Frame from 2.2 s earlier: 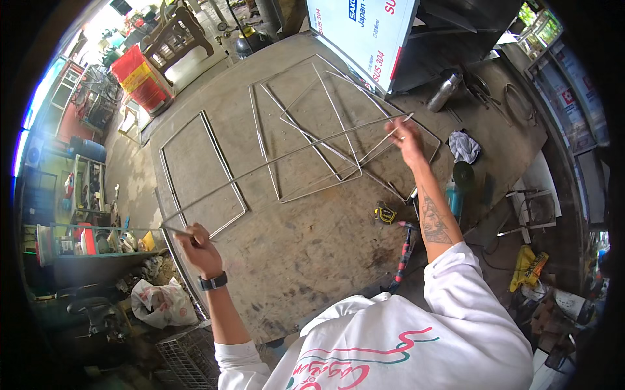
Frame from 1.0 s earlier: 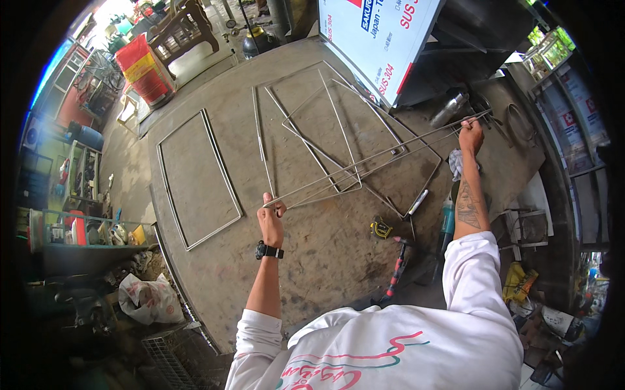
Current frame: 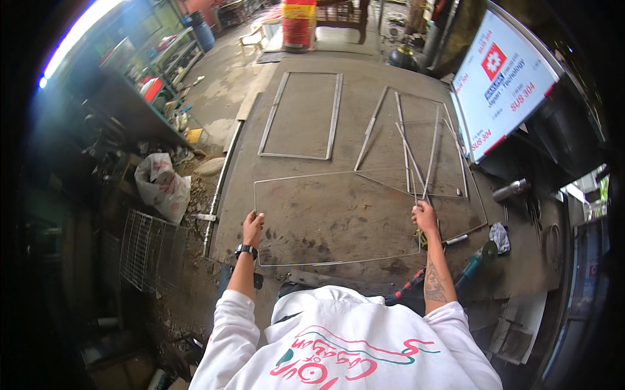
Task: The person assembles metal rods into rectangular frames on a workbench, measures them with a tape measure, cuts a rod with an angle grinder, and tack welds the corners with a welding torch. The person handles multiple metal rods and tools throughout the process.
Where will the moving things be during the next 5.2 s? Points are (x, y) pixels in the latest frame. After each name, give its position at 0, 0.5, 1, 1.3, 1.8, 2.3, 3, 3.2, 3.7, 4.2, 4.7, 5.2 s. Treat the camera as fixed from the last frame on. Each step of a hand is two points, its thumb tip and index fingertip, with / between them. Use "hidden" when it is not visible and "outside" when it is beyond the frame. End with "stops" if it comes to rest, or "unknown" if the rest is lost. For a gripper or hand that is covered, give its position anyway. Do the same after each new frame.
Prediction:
large rectangular metal rod frame: (340, 218) (316, 224) (310, 218) stops
stack of rectangular metal rod frames: (304, 113) (304, 113) (303, 113) (302, 114) (303, 112) (302, 112) (304, 114) (303, 114) (297, 108) (307, 118) (308, 118) (312, 127)
left hand: (262, 213)/(257, 209) (254, 204)/(249, 202) (260, 156)/(258, 155) (262, 161)/(260, 160) stops
right hand: (413, 205)/(413, 202) (379, 204)/(381, 201) (336, 164)/(338, 165) (331, 159)/(337, 163) (333, 158)/(338, 161) (332, 158)/(337, 161) (335, 161)/(338, 162) (335, 160)/(337, 162) (323, 113)/(328, 111) (297, 76)/(295, 70) (297, 70)/(297, 71) (300, 70)/(301, 69)

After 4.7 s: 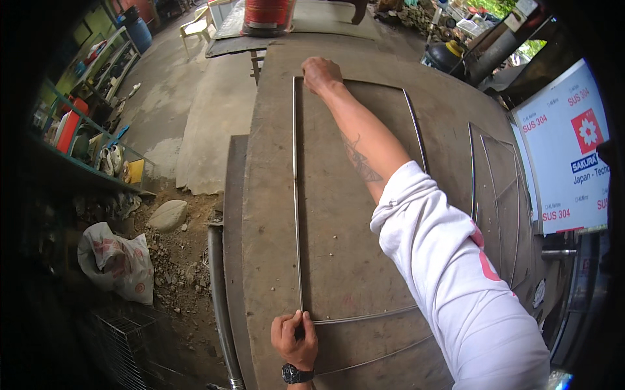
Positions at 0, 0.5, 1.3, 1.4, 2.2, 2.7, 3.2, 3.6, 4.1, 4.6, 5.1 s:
stack of rectangular metal rod frames: (363, 195) (358, 206) (358, 225) (358, 226) (373, 191) (359, 231) (359, 232) (360, 220) (360, 203) stops
left hand: (305, 315)/(300, 317) (303, 314)/(298, 317) (300, 316)/(296, 318) (299, 316)/(296, 320) (294, 316)/(290, 325) (293, 317)/(289, 323) (299, 316)/(296, 325) (305, 314)/(302, 320) stops
right hand: (312, 72)/(308, 74) (312, 71)/(313, 68) (303, 71)/(302, 70) (300, 72)/(300, 72) (308, 73)/(303, 73) (302, 73)/(302, 71) (307, 64)/(305, 60) (316, 67)/(314, 65) (317, 71)/(316, 65) (319, 72)/(317, 67) (318, 73)/(315, 71)

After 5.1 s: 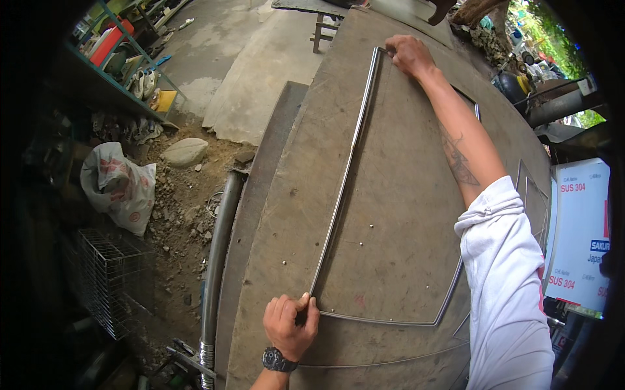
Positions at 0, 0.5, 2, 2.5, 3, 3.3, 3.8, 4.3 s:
large rectangular metal rod frame: (386, 377) (386, 377) (386, 377) (386, 377) (386, 377) outside outside (376, 359)
stack of rectangular metal rod frames: (408, 195) (411, 190) (442, 318) stops
left hand: (311, 299)/(304, 306) (310, 299)/(304, 305) (326, 306)/(322, 294) outside outside outside outside outside
right hand: (393, 52)/(390, 50) (392, 53)/(384, 50) outside outside outside outside (443, 385)/(433, 382) (446, 369)/(443, 366)

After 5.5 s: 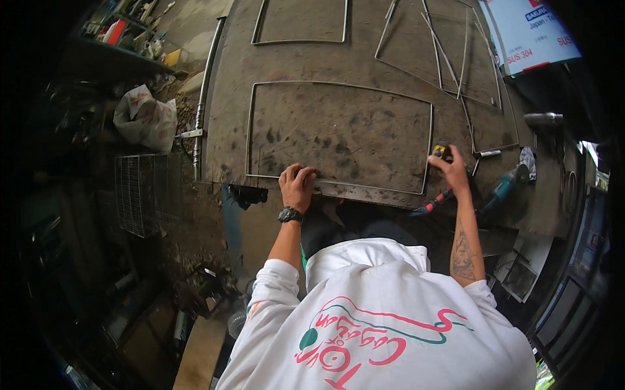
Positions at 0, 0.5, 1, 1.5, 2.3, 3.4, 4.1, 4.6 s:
yellow and black tape measure: (441, 152) (405, 205) (399, 214) (374, 217) (393, 189) (389, 187) (431, 189) (432, 191)
left hand: (312, 177)/(313, 170) (302, 180)/(311, 175) (305, 184)/(314, 173) (358, 211)/(358, 208) (251, 169)/(238, 164) (250, 169)/(242, 161) (241, 170)/(234, 161) (241, 169)/(234, 161)
right hand: (430, 159)/(440, 147) (404, 205)/(397, 201) (391, 215)/(389, 214) (365, 228)/(370, 211) (382, 196)/(391, 184) (375, 196)/(388, 183) (423, 197)/(430, 184) (424, 198)/(431, 184)

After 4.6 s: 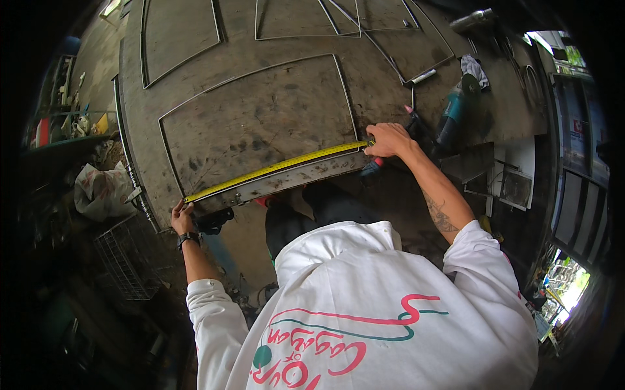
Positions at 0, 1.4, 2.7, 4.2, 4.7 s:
yellow and black tape measure: (372, 142) (368, 145) (361, 85) (351, 62) (352, 62)
left hand: (190, 204)/(182, 199) (189, 206)/(180, 202) (174, 160)/(162, 156) (161, 141)/(158, 139) (161, 141)/(158, 139)
right hand: (369, 152)/(372, 135) (368, 156)/(372, 139) (359, 98)/(359, 83) (346, 65)/(351, 56) (344, 62)/(352, 57)

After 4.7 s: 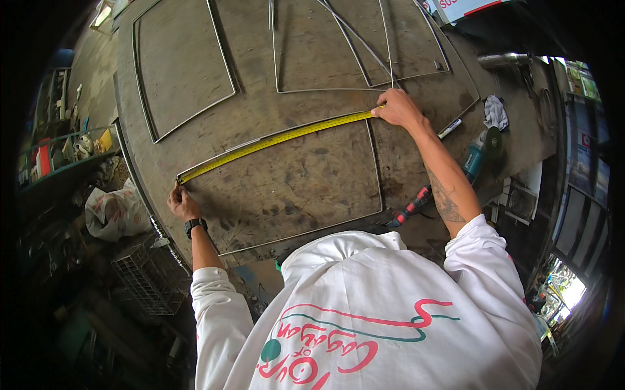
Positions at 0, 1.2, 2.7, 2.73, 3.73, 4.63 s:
yellow and black tape measure: (381, 111) (375, 117) (389, 103) (389, 102) stops
left hand: (181, 186)/(177, 183) (175, 190)/(173, 186) (183, 184)/(179, 179) (183, 184)/(179, 179) (190, 162)/(187, 158) (189, 164)/(186, 159)
right hand: (374, 113)/(381, 105) (366, 141)/(371, 139) (423, 185)/(426, 179) (425, 191)/(428, 185) (358, 276)/(359, 276) (350, 278)/(350, 278)

